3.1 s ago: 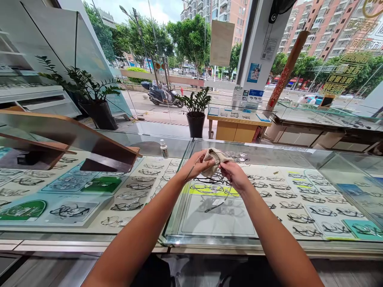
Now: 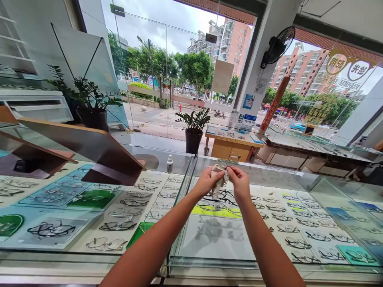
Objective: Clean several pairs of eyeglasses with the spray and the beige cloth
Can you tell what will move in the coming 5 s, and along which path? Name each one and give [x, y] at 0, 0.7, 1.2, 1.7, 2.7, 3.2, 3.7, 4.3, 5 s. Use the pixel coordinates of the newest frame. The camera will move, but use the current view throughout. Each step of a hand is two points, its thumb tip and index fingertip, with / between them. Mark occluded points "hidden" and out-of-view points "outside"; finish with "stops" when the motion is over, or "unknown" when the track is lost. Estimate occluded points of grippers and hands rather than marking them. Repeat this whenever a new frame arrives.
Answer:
beige cleaning cloth: [217, 180] [225, 183] [211, 170] [207, 165] [218, 171] [214, 169] [217, 172] [222, 173] [230, 181]
thin metal-framed eyeglasses: [224, 167] [229, 170] [237, 167] [237, 166] [239, 164] [239, 165] [239, 165] [238, 166] [233, 166]
left hand: [226, 172]/[224, 172] [227, 172]/[224, 177] [206, 158]/[205, 163] [198, 156]/[202, 158] [216, 168]/[218, 162] [212, 168]/[212, 163] [215, 173]/[215, 168] [214, 164]/[222, 167] [229, 175]/[225, 174]
right hand: [227, 168]/[225, 168] [228, 172]/[227, 174] [241, 166]/[237, 168] [239, 167]/[237, 169] [240, 166]/[240, 167] [241, 166]/[240, 167] [240, 167]/[240, 167] [237, 168]/[236, 170] [232, 171]/[231, 174]

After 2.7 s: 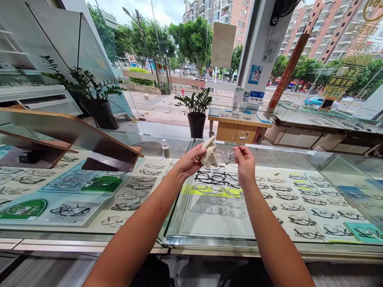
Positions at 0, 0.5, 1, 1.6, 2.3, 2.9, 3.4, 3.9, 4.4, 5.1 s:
beige cleaning cloth: [209, 154] [206, 153] [209, 155] [214, 156] [221, 165] [220, 165] [221, 164] [219, 165] [220, 164] [196, 151]
thin metal-framed eyeglasses: [235, 146] [235, 146] [234, 146] [233, 147] [227, 148] [228, 149] [229, 149] [225, 148] [225, 146] [233, 147]
left hand: [208, 151]/[211, 144] [206, 151]/[205, 146] [209, 156]/[210, 151] [207, 146]/[216, 149] [221, 158]/[218, 158] [222, 167]/[225, 157] [226, 161]/[221, 158] [226, 162]/[227, 158] [225, 162]/[226, 158] [187, 138]/[192, 144]
right hand: [235, 147]/[236, 149] [235, 148]/[236, 149] [235, 148]/[235, 149] [230, 150]/[231, 152] [225, 153]/[225, 157] [226, 153]/[227, 156] [228, 152]/[229, 154] [224, 153]/[225, 156] [225, 153]/[225, 153] [237, 149]/[235, 148]

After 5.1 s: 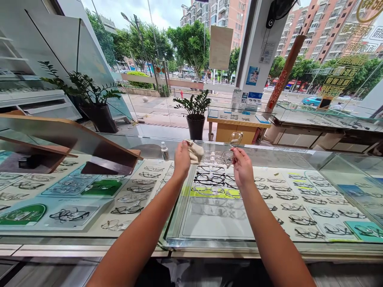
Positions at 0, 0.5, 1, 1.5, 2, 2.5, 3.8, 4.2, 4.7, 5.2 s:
beige cleaning cloth: [195, 152] [183, 158] [172, 163] stops
thin metal-framed eyeglasses: [232, 148] [230, 148] [216, 155] [218, 139] [230, 110] [229, 109] [226, 111] [225, 112] [228, 111] [231, 109]
left hand: [185, 140]/[191, 146] [190, 150]/[183, 149] [217, 162]/[211, 144] [213, 142]/[200, 127] [218, 120]/[199, 96] [217, 118]/[195, 93] [221, 121]/[193, 98] [222, 122]/[193, 96] [220, 120]/[196, 97] [222, 119]/[205, 102]
right hand: [235, 150]/[234, 149] [233, 151]/[230, 153] [225, 156]/[222, 156] [226, 145]/[237, 134] [242, 123]/[264, 100] [239, 121]/[261, 101] [239, 121]/[253, 105] [238, 121]/[251, 104] [240, 120]/[259, 102] [240, 118]/[265, 99]

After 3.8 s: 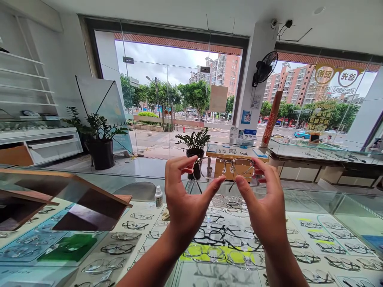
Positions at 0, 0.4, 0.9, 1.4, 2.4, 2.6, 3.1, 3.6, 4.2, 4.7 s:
left hand: [222, 177]/[197, 158] [223, 178]/[197, 159] [221, 176]/[199, 156] [223, 173]/[207, 156] [222, 171]/[203, 155] [221, 171]/[204, 154] [220, 169]/[206, 155] [220, 170]/[206, 155] [222, 171]/[205, 155] [219, 169]/[203, 153]
right hand: [240, 177]/[251, 159] [239, 177]/[249, 158] [240, 176]/[256, 158] [240, 174]/[261, 156] [236, 171]/[248, 155] [235, 170]/[248, 154] [237, 171]/[250, 154] [236, 171]/[250, 156] [233, 171]/[246, 156] [237, 169]/[248, 156]

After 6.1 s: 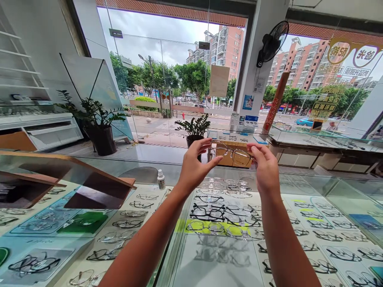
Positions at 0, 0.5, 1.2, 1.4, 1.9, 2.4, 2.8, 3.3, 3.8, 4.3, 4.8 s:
thin metal-framed eyeglasses: [230, 152] [225, 157] [230, 154] [227, 154] [226, 158] [230, 166] [239, 181] [241, 188] [252, 190] [248, 190] [247, 187]
left hand: [222, 157]/[213, 140] [225, 167]/[223, 145] [223, 158]/[215, 150] [230, 159]/[227, 161] [226, 158]/[223, 162] [229, 166]/[226, 169] [241, 180]/[235, 184] [241, 186]/[237, 189] [246, 194]/[243, 196] [241, 197]/[240, 199] [240, 190]/[239, 190]
right hand: [251, 148]/[246, 147] [233, 161]/[232, 164] [233, 155]/[232, 156] [231, 156]/[228, 157] [228, 158]/[229, 156] [230, 168]/[233, 169] [241, 181]/[244, 186] [243, 187]/[248, 194] [277, 173]/[282, 190] [275, 173]/[282, 190] [286, 173]/[277, 189]

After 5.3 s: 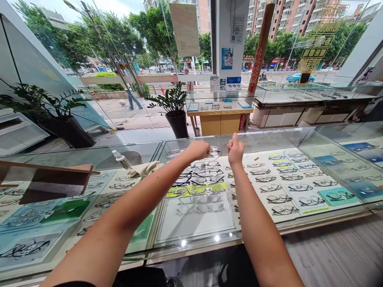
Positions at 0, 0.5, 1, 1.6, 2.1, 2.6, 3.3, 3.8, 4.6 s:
thin metal-framed eyeglasses: [214, 151] [188, 151] [151, 155] [152, 162] [158, 162] [151, 160] [164, 163] [167, 167] [179, 161]
left hand: [206, 155]/[207, 155] [188, 151]/[186, 154] [150, 159]/[153, 162] [150, 165]/[153, 166] [157, 168]/[160, 168] [149, 161]/[155, 160] [163, 170]/[168, 172] [165, 173]/[169, 176] [127, 157]/[120, 150]
right hand: [238, 132]/[235, 149] [229, 133]/[230, 152] [201, 148]/[209, 166] [158, 194]/[149, 174] [173, 173]/[173, 153] [169, 177]/[171, 167] [176, 169]/[178, 155] [163, 182]/[163, 176] [174, 171]/[175, 170]

